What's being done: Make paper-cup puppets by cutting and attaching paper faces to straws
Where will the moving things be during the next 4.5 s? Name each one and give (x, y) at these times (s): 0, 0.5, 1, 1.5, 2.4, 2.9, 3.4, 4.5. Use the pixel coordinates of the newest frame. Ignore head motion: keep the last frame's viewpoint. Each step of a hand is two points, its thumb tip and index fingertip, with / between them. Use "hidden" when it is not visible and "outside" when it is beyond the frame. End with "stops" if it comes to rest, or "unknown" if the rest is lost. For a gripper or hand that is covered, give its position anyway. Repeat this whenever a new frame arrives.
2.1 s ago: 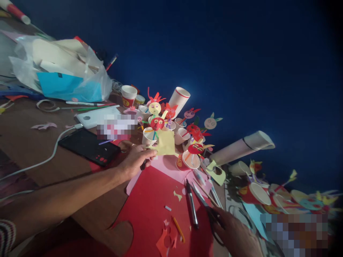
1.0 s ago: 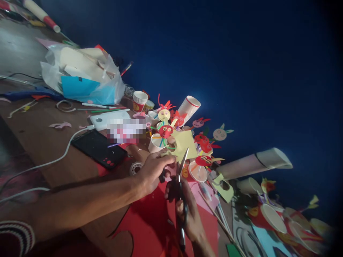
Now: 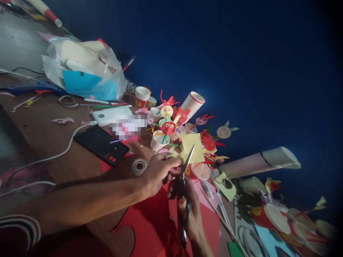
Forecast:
black-handled scissors: (183, 177) (183, 177) (183, 177) (182, 178) (180, 178) (180, 178) (180, 180) (176, 183)
yellow paper sheet: (192, 148) (192, 148) (191, 149) (191, 150) (190, 150) (190, 152) (191, 157) (188, 165)
black marker cap: (165, 179) (165, 179) (164, 179) (163, 178) (162, 175) (159, 172) hidden hidden
left hand: (183, 161)/(179, 164) (182, 161)/(179, 164) (181, 161)/(179, 164) (180, 161)/(178, 162) (178, 160)/(177, 162) (176, 160)/(175, 163) (176, 163)/(175, 165) (173, 166)/(170, 168)
right hand: (183, 199)/(175, 176) (182, 199)/(174, 178) (183, 198)/(174, 180) (181, 198)/(173, 182) (180, 198)/(173, 184) (180, 200)/(171, 185) (181, 202)/(173, 179) (177, 207)/(170, 189)

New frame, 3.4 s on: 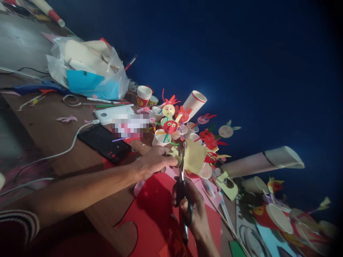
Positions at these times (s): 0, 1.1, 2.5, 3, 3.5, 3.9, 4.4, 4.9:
black-handled scissors: (182, 178) (178, 182) (195, 191) (191, 185) (188, 184) (190, 185) (219, 182) (210, 186)
yellow paper sheet: (193, 156) (189, 164) (185, 163) (186, 164) (181, 168) (180, 173) (169, 193) (169, 193)
black marker cap: hidden hidden (157, 163) (159, 168) (159, 169) (159, 170) hidden hidden
small yellow paper eye cutout: hidden hidden hidden hidden hidden hidden (189, 185) (194, 195)
left hand: (178, 162)/(177, 164) (175, 165)/(172, 166) (176, 162)/(176, 163) (179, 166)/(180, 168) (180, 167)/(178, 170) (181, 170)/(178, 169) (192, 191)/(188, 194) (191, 203)/(192, 209)
right hand: (183, 200)/(175, 178) (179, 205)/(172, 187) (201, 220)/(195, 195) (193, 218)/(185, 191) (191, 214)/(182, 189) (193, 215)/(186, 191) (202, 204)/(204, 188) (196, 204)/(203, 188)

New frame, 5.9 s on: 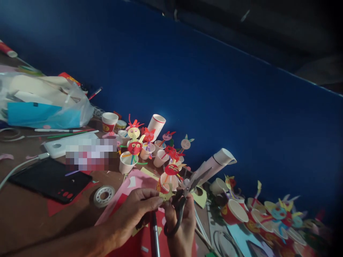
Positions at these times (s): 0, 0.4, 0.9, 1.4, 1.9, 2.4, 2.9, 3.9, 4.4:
black-handled scissors: (186, 191) (180, 189) (153, 194) (152, 194) (153, 194) (153, 194) (153, 195) (153, 197) (153, 198)
small yellow paper eye cutout: (166, 196) (161, 194) (148, 169) (150, 174) (152, 175) (152, 177) (153, 178) stops
left hand: (166, 199)/(164, 205) (161, 194)/(156, 202) (146, 170)/(144, 175) (147, 177)/(147, 179) (149, 179)/(148, 183) (149, 181)/(149, 185) stops
right hand: (169, 199)/(176, 196) (164, 198)/(172, 192) (146, 214)/(146, 203) (147, 213)/(146, 204) (148, 212)/(145, 206) (149, 212)/(146, 202) (149, 211)/(145, 203) (147, 213)/(145, 210) (148, 213)/(147, 204)

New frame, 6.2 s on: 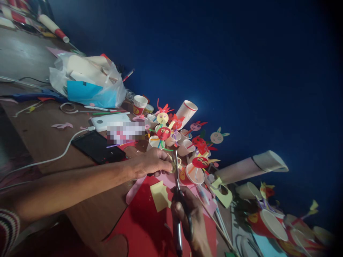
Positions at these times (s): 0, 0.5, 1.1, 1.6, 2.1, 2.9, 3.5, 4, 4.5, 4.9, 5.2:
black-handled scissors: (178, 184) (201, 180) (218, 187) (207, 182) (214, 182) (222, 179) (200, 178) (199, 179) stops
small yellow paper eye cutout: (174, 167) (178, 171) hidden hidden hidden (196, 174) (193, 161) (195, 165) stops
left hand: (172, 169)/(171, 171) (180, 173)/(176, 174) (198, 202)/(191, 204) (188, 193)/(188, 196) (194, 195)/(195, 200) (198, 173)/(192, 174) (190, 161)/(188, 164) (193, 165)/(190, 166) stops
right hand: (171, 207)/(171, 194) (197, 199)/(188, 187) (201, 199)/(205, 187) (195, 201)/(198, 185) (198, 195)/(203, 182) (207, 188)/(201, 190) (195, 199)/(187, 184) (193, 198)/(187, 184) (193, 197)/(187, 184) (194, 197)/(188, 186) (193, 200)/(188, 190)

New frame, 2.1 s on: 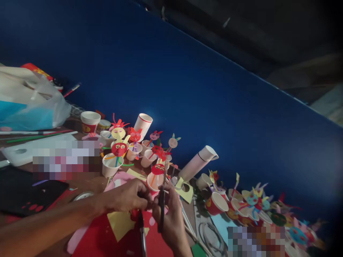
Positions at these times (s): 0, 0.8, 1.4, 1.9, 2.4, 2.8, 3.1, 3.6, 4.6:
black-handled scissors: (163, 187) (166, 182) (148, 188) (149, 189) (149, 189) (149, 190) (147, 191) (147, 193) (148, 197)
small yellow paper eye cutout: hidden (150, 184) (147, 172) (148, 176) (148, 177) (148, 177) (147, 178) (145, 178) (143, 183)
left hand: (148, 207)/(151, 211) (151, 183)/(147, 186) (143, 173)/(142, 176) (145, 177)/(144, 178) (146, 177)/(145, 179) (145, 178)/(145, 178) (144, 179)/(144, 180) (143, 179)/(143, 180) (141, 184)/(142, 185)
right hand: (154, 204)/(158, 190) (158, 195)/(156, 199) (146, 210)/(143, 197) (146, 211)/(144, 197) (146, 209)/(145, 198) (147, 209)/(146, 200) (144, 212)/(145, 204) (146, 217)/(145, 204) (143, 223)/(149, 206)

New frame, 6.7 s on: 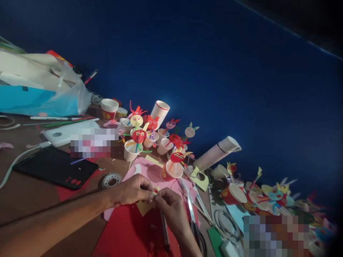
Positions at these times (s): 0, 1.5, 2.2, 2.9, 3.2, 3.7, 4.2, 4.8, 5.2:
black and silver marker: (165, 230) (165, 230) (165, 230) (165, 230) (165, 230) (165, 230) (164, 228) (162, 225) (195, 227)
black marker cap: hidden hidden (138, 209) (136, 185) (139, 182) (144, 179) (149, 175) stops
small yellow paper eye cutout: (155, 193) (170, 191) (170, 201) stops
small yellow paper eye cutout: hidden (155, 186) (154, 203) (148, 212) (140, 215) (136, 217) (152, 200) hidden hidden
left hand: (157, 196)/(152, 203) (154, 186)/(151, 191) (152, 200)/(146, 209) (146, 178)/(153, 171) (154, 169)/(156, 171) (142, 174)/(154, 167) (154, 200)/(150, 203) (148, 207)/(145, 214) (145, 194)/(144, 200)
right hand: (155, 196)/(156, 202) (172, 190)/(171, 197) (178, 195)/(175, 193) (153, 207)/(151, 215) (148, 216)/(141, 218) (144, 217)/(137, 220) (158, 200)/(153, 204) (161, 218)/(155, 212) (189, 209)/(186, 204)

